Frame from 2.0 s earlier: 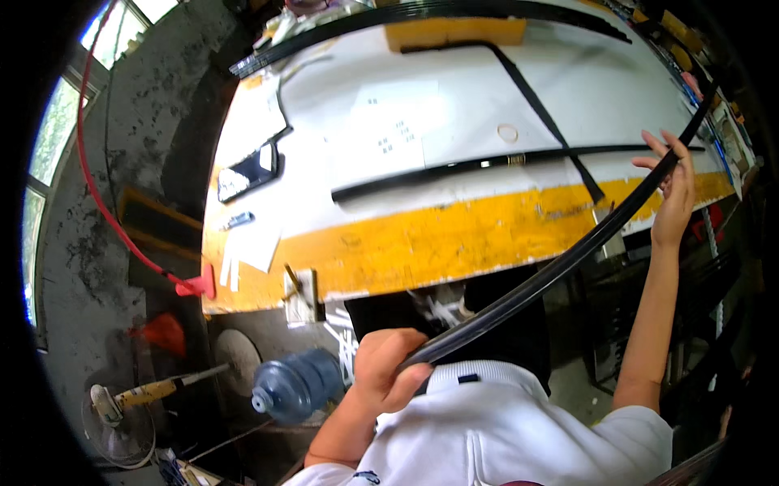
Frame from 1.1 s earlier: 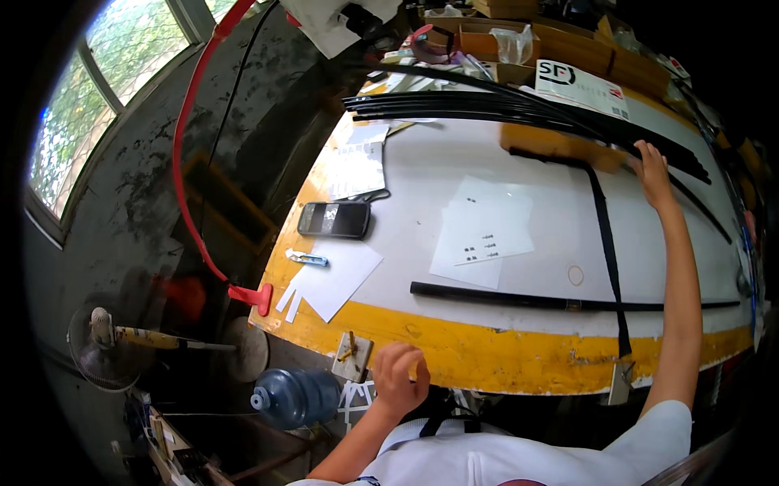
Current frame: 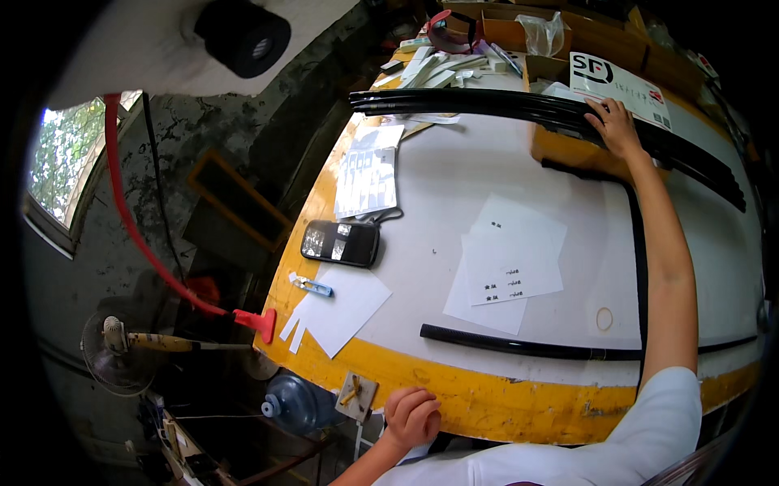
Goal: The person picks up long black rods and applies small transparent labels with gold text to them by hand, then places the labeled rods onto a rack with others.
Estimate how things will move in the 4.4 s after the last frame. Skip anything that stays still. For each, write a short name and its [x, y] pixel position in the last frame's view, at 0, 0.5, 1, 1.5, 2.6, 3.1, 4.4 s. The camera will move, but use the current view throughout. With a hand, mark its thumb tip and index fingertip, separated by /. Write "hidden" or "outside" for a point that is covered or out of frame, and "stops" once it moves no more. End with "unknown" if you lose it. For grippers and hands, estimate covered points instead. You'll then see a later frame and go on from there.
long black rod with gold bands: [601, 355] [601, 355] [601, 355] [601, 355] [598, 417] [572, 456] [516, 443]
left hand: [431, 403]/[436, 401] [429, 399]/[434, 396] [430, 397]/[435, 395] [428, 398]/[434, 395] [487, 438]/[490, 419] [467, 463]/[470, 447] [427, 429]/[430, 418]
right hand: [587, 116]/[588, 98] [588, 132]/[592, 100] [588, 145]/[590, 103] [599, 174]/[600, 154] [626, 418]/[626, 407] [605, 450]/[611, 452] [566, 443]/[565, 441]

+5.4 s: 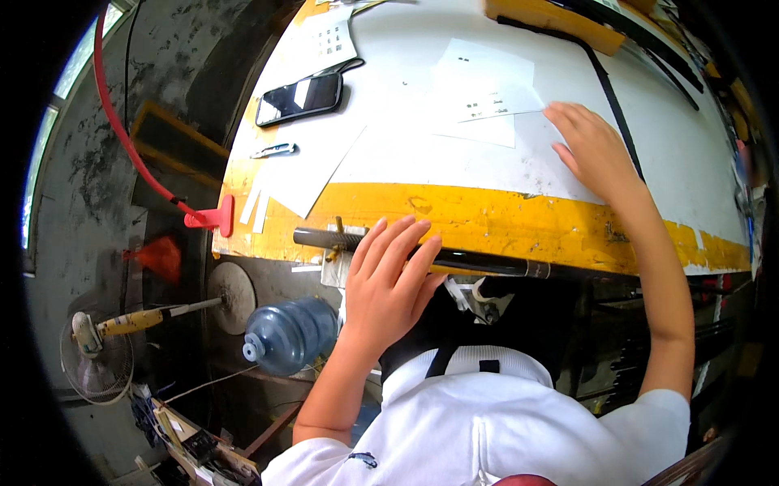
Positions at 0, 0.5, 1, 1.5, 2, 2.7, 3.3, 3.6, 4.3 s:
long black rod with gold bands: [542, 269] [546, 294] [552, 300] [569, 257] [544, 253] stops
small transparent label with gold text: hidden hidden hidden hidden [494, 93] [494, 93] [494, 93] [495, 98] [587, 98]
left hand: [440, 270]/[439, 239] [443, 285]/[436, 245] [436, 285]/[415, 251] [404, 257]/[399, 230] [405, 252]/[412, 221] [440, 211]/[447, 176] [471, 107]/[459, 98] [469, 103]/[460, 100] [519, 95]/[511, 98]
right hand: [562, 141]/[554, 112] [532, 133]/[518, 108] [610, 335]/[630, 296] [625, 266]/[634, 249] [618, 265]/[626, 243] [506, 107]/[506, 78] [498, 125]/[499, 89] [494, 127]/[498, 90] [519, 88]/[517, 68]

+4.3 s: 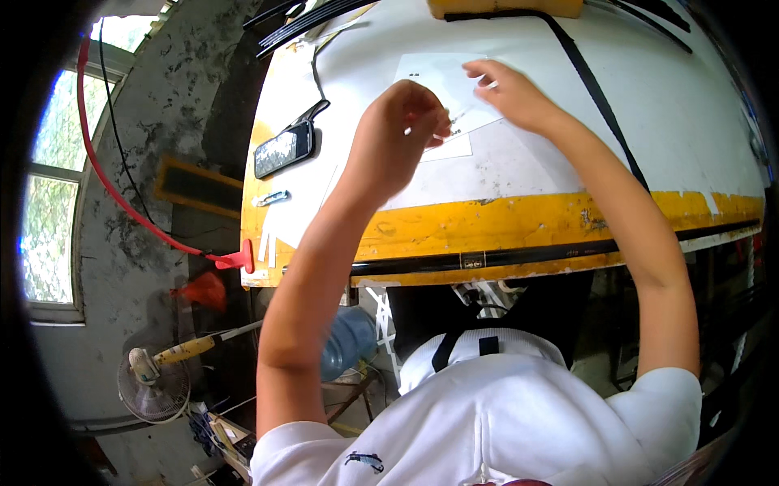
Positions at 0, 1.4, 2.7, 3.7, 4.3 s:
long black rod with gold bands: [499, 258] [531, 256] [629, 256] [622, 268] [621, 272]
small transparent label with gold text: [454, 119] [615, 330] [623, 360] [591, 344] [593, 341]
left hand: [442, 112]/[438, 116] [470, 273]/[460, 248] [597, 343]/[622, 277] [569, 337]/[608, 298] [574, 335]/[610, 295]
right hand: [469, 91]/[466, 69] [624, 307]/[628, 304] [636, 344]/[650, 336] [614, 339]/[629, 336] [617, 339]/[630, 335]

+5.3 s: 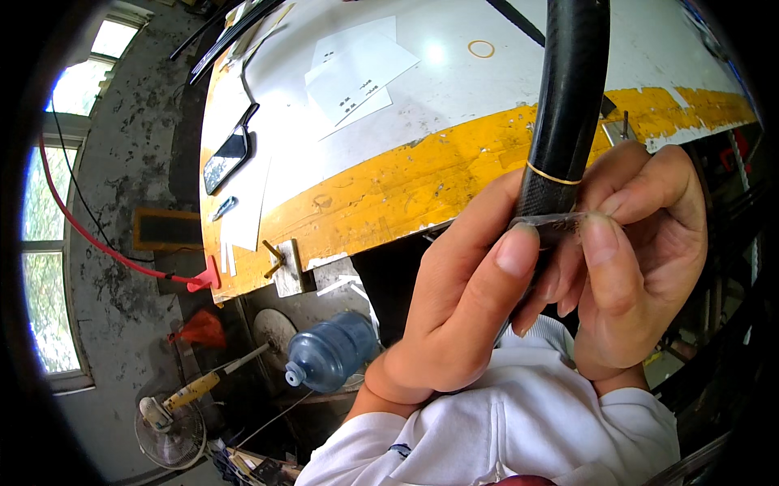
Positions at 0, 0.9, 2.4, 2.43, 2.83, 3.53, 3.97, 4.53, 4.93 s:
long black rod with gold bands: [564, 131] [553, 131] [541, 150] [543, 150] [548, 156] [552, 167] [556, 154] [564, 150] [573, 154]
small transparent label with gold text: [551, 222] [543, 215] [537, 227] [540, 227] [542, 231] [542, 238] [543, 227] [545, 226] [553, 224]
left hand: [520, 230]/[566, 174] [511, 209]/[548, 163] [483, 207]/[530, 191] [483, 206]/[530, 191] [480, 217]/[540, 198] [476, 227]/[555, 184] [515, 218]/[556, 195] [387, 199]/[572, 221] [467, 312]/[506, 180]
right hand: [596, 216]/[618, 209] [587, 218]/[604, 203] [586, 235]/[593, 241] [587, 236]/[594, 241] [588, 237]/[592, 239] [582, 240]/[581, 243] [570, 232]/[578, 158] [550, 198]/[532, 173] [516, 198]/[529, 123]

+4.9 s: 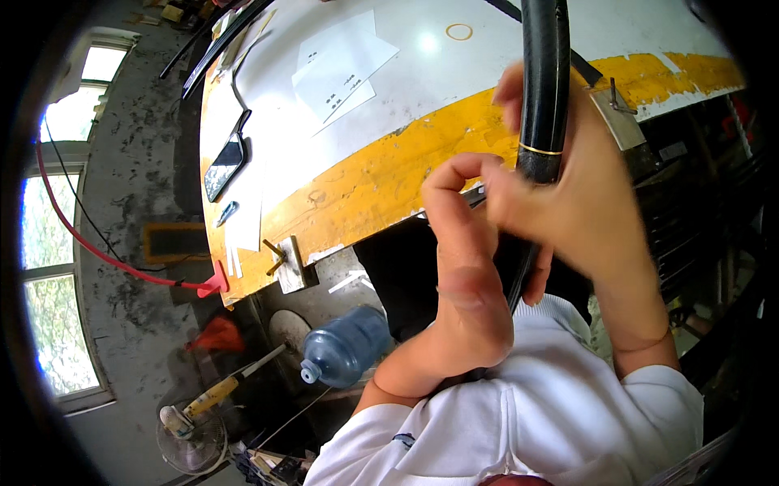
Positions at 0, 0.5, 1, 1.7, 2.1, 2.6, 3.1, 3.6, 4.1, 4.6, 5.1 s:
long black rod with gold bands: [544, 115] [551, 136] [570, 129] [645, 103] hidden outside [489, 110] [458, 142] [480, 151] [414, 188] [392, 187]
left hand: [420, 282]/[483, 153] [363, 187]/[525, 116] [395, 176]/[580, 154] [624, 295]/[534, 135] [583, 269]/[581, 206] [576, 175]/[578, 106] [488, 165]/[458, 111] [428, 178]/[412, 162] [426, 186]/[416, 170] [436, 188]/[423, 171] [411, 214]/[379, 181]
right hand: [491, 169]/[498, 92] [512, 103]/[512, 37] [519, 190]/[536, 57] unknown

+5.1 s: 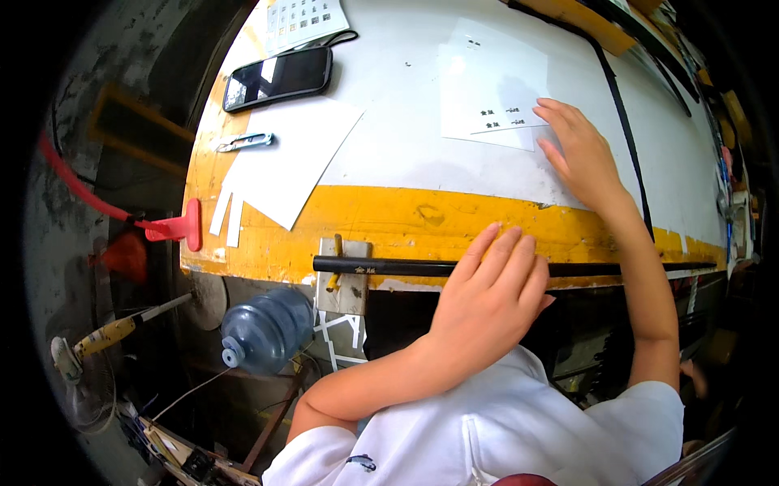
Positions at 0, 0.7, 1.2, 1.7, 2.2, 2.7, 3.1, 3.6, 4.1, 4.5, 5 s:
small transparent label with gold text: [487, 113] [487, 113] [487, 113] [486, 126] [485, 126] [504, 130] [570, 276] [451, 379] [391, 346] [346, 280] [344, 269]
left hand: [537, 299]/[536, 261] [467, 188]/[489, 141] [452, 192]/[480, 145] [453, 193]/[481, 144] [448, 191]/[477, 144] [450, 184]/[477, 142] [503, 235]/[468, 160] [425, 341]/[422, 338] [379, 328]/[365, 334] [337, 269]/[324, 277] [342, 271]/[326, 281]
right hand: [547, 139]/[542, 112] [500, 134]/[495, 117] [495, 132]/[494, 126] [488, 125]/[494, 121] [490, 117]/[495, 116] [502, 120]/[504, 123] [546, 243]/[557, 229] [481, 325]/[486, 316] [443, 320]/[452, 318] [397, 273]/[400, 273] [402, 272]/[401, 268]

